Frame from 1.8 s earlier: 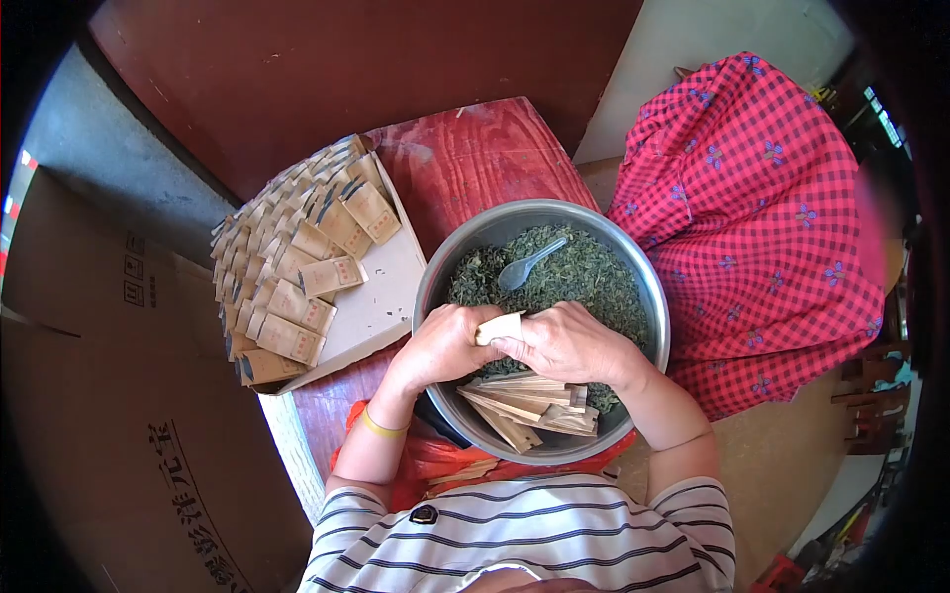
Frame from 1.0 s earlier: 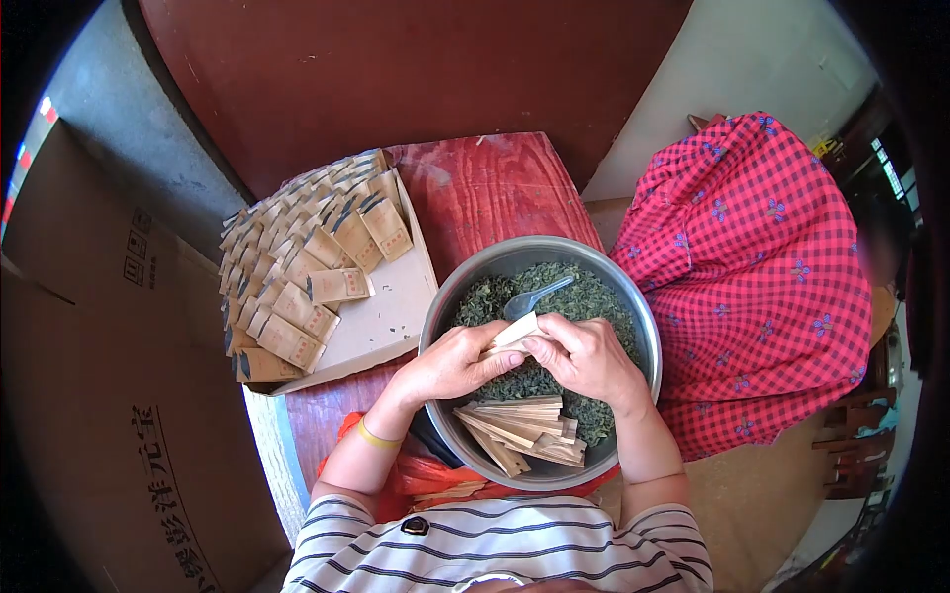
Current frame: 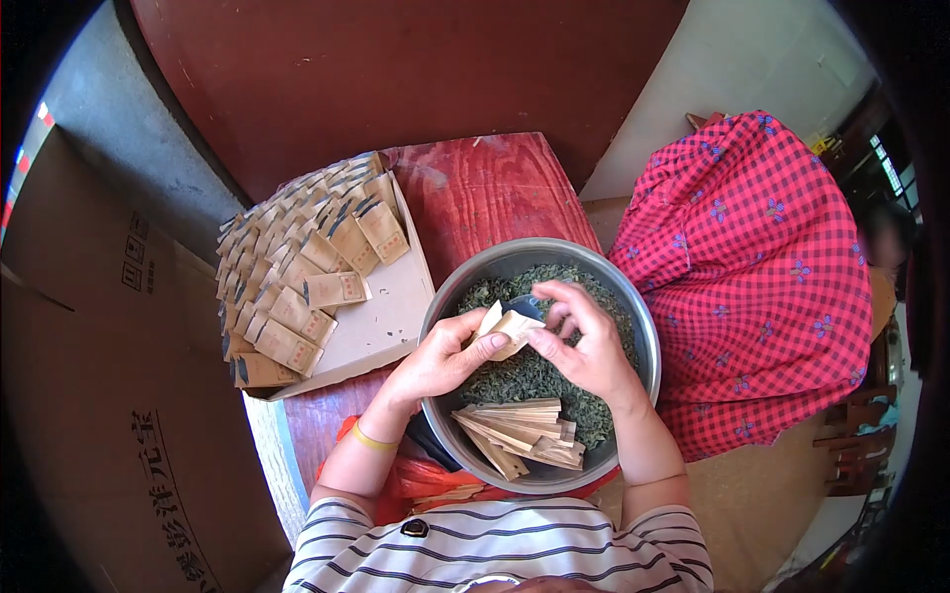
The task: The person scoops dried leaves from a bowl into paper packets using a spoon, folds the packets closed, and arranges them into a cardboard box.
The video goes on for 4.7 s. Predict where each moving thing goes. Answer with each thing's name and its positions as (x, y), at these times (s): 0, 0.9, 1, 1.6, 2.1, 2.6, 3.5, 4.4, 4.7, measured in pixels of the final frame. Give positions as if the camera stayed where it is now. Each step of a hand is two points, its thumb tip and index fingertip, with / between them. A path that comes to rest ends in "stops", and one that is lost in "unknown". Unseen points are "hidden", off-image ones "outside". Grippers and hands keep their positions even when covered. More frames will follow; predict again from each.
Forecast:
left hand: (505, 338)/(517, 325) (504, 339)/(504, 329) (500, 325)/(500, 313) (493, 336)/(493, 325) (494, 336)/(495, 332) (498, 330)/(495, 329) (491, 326)/(483, 328) (499, 333)/(491, 326) (504, 343)/(507, 342)
right hand: (535, 327)/(543, 291) (526, 337)/(536, 330) (525, 335)/(535, 328) (525, 335)/(536, 329) (520, 341)/(531, 332) (519, 341)/(528, 331) (492, 370)/(496, 358) (502, 357)/(520, 351) (518, 347)/(530, 341)

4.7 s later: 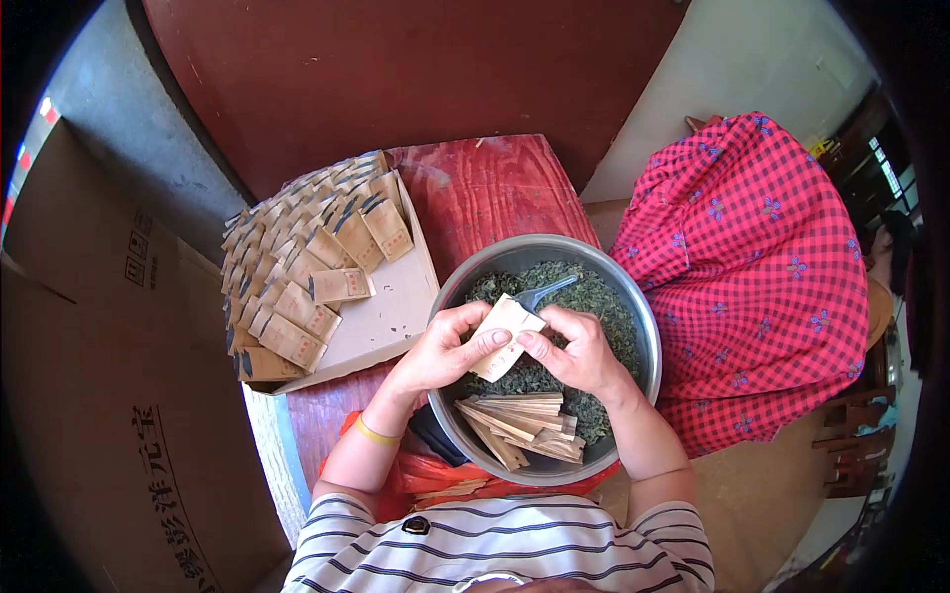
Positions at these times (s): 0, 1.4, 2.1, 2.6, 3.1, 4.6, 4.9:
brown paper packet: (503, 335) hidden (377, 259) (372, 253) stops
brown paper packet with red print: (340, 285) (340, 285) (340, 285) (340, 285) (340, 285) (300, 302) (290, 294)
left hand: (508, 335)/(510, 335) (504, 331)/(508, 324) (501, 328)/(501, 332) (503, 333)/(508, 327) (468, 299)/(476, 300) (331, 334)/(325, 326) (322, 324)/(310, 321)
right hand: (521, 339)/(533, 334) (335, 288)/(325, 288) (330, 246)/(334, 242) (329, 236)/(330, 227) (533, 295)/(530, 285) (550, 358)/(545, 352) (549, 357)/(544, 353)

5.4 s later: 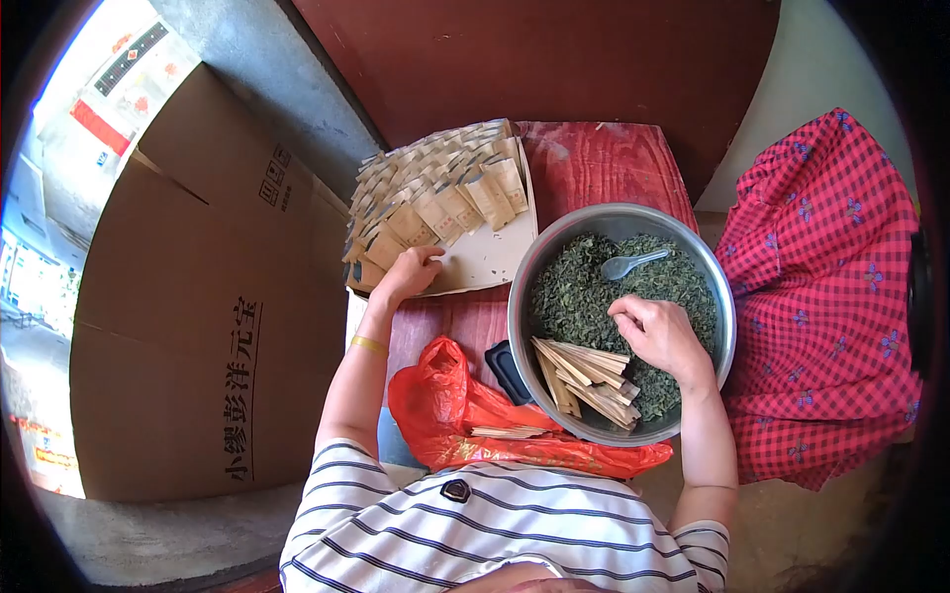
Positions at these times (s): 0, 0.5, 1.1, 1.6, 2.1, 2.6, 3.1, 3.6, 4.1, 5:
brown paper packet: hidden hidden hidden (614, 332) (597, 311) (603, 298) (607, 298) (586, 281) (580, 276) (577, 275)
translucent blue plastic spoon: (629, 264) (629, 264) (629, 264) (629, 264) (629, 264) (629, 264) (629, 264) (615, 266) (629, 255) (640, 241)
brown paper packet with red print: (413, 230) (423, 218) (434, 218) stops
left hand: (438, 265)/(439, 252) (449, 248)/(445, 229) (568, 321)/(576, 314) (597, 323)/(598, 321) (583, 295)/(587, 297) (601, 323)/(601, 270) (593, 323)/(596, 267) (591, 305)/(579, 251) (586, 299)/(573, 252) (581, 301)/(569, 254)
right hand: (620, 317)/(617, 313) (619, 318)/(616, 314) (616, 324)/(614, 323) (634, 300)/(633, 294) (632, 297)/(630, 288) (623, 299)/(626, 300) (640, 277)/(629, 279) (632, 258)/(634, 257) (635, 242)/(635, 239) (655, 210)/(658, 227)

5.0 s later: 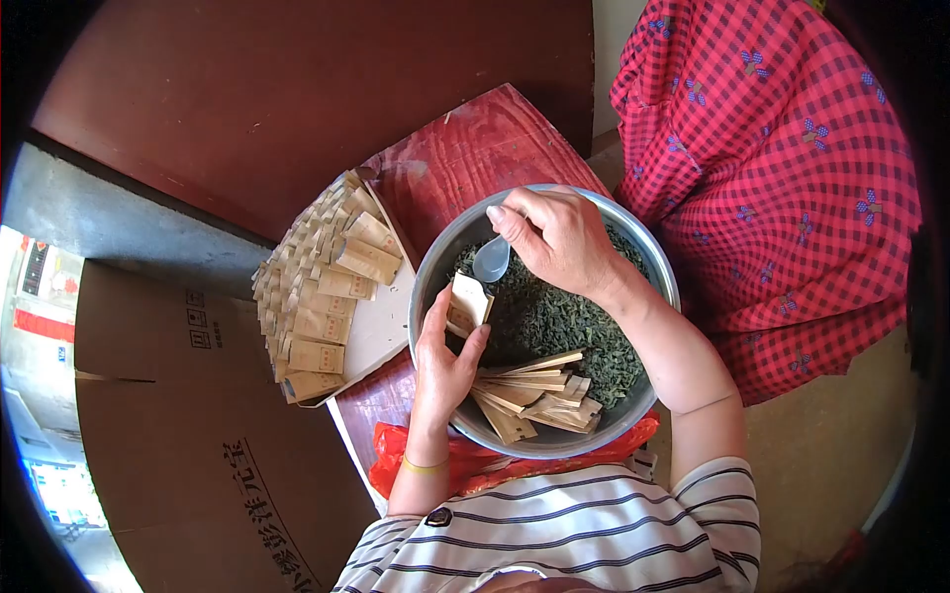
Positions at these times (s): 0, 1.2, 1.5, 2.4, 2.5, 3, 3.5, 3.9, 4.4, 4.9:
translucent blue plastic spoon: (494, 255) (486, 276) (509, 242) (493, 259) (484, 274) (515, 263) (510, 248) stops
right hand: (492, 214)/(512, 224) (481, 237)/(494, 243) (498, 214)/(514, 216) (488, 211)/(504, 230) (482, 233)/(502, 242) (497, 231)/(516, 231) (504, 200)/(516, 224) (468, 265)/(489, 266) (495, 246)/(511, 250) (511, 189)/(516, 218)

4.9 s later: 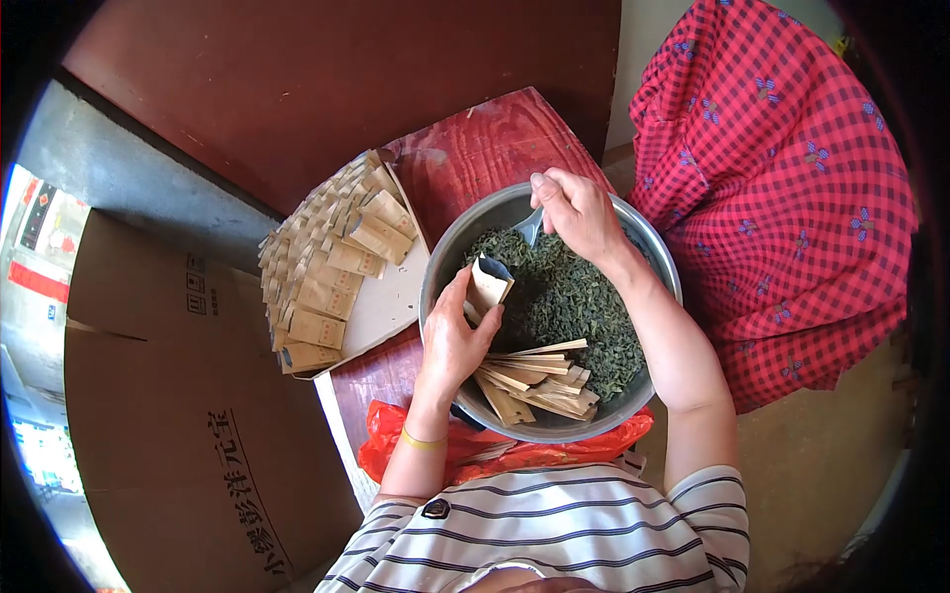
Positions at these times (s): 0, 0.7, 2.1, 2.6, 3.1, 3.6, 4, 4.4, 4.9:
brown paper packet: (487, 289) hidden (475, 304) (482, 306) (493, 309) (485, 316) (491, 325) (494, 328) (477, 307)
translucent blue plastic spoon: (528, 228) hidden (539, 254) stops
right hand: (537, 177)/(537, 206) (482, 269)/(501, 268) (500, 295)/(493, 286) (505, 310)/(500, 297) (506, 324)/(492, 319) (493, 325)/(492, 319) (496, 350)/(495, 336) (492, 341)/(501, 340) (487, 315)/(483, 308)

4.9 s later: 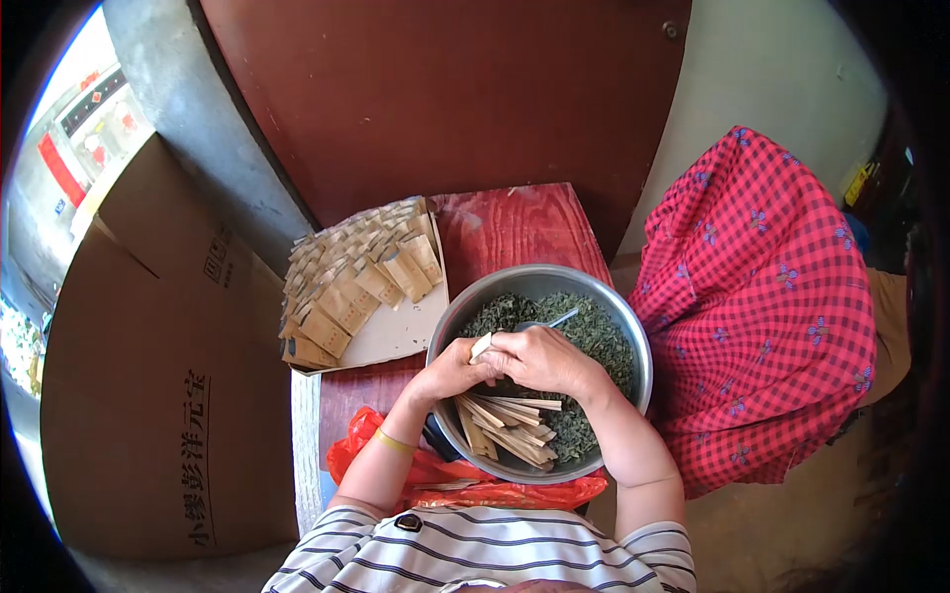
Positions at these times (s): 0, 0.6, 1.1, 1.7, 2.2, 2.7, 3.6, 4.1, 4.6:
brown paper packet: (482, 350) (498, 363) (496, 352) (490, 358) (493, 341) (487, 344) (495, 347) (475, 332) (481, 338)
left hand: (505, 365)/(505, 365) (505, 349)/(512, 346) (498, 336)/(503, 335) (494, 335)/(497, 341) (492, 335)/(493, 322) (486, 335)/(482, 329) (491, 336)/(496, 338) (463, 316)/(470, 312) (477, 326)/(482, 312)
right hand: (491, 355)/(488, 351) (506, 334)/(506, 329) (506, 331)/(506, 323) (501, 332)/(508, 325) (505, 321)/(514, 322) (499, 327)/(505, 326) (496, 331)/(503, 322) (483, 338)/(491, 323) (492, 329)/(500, 325)

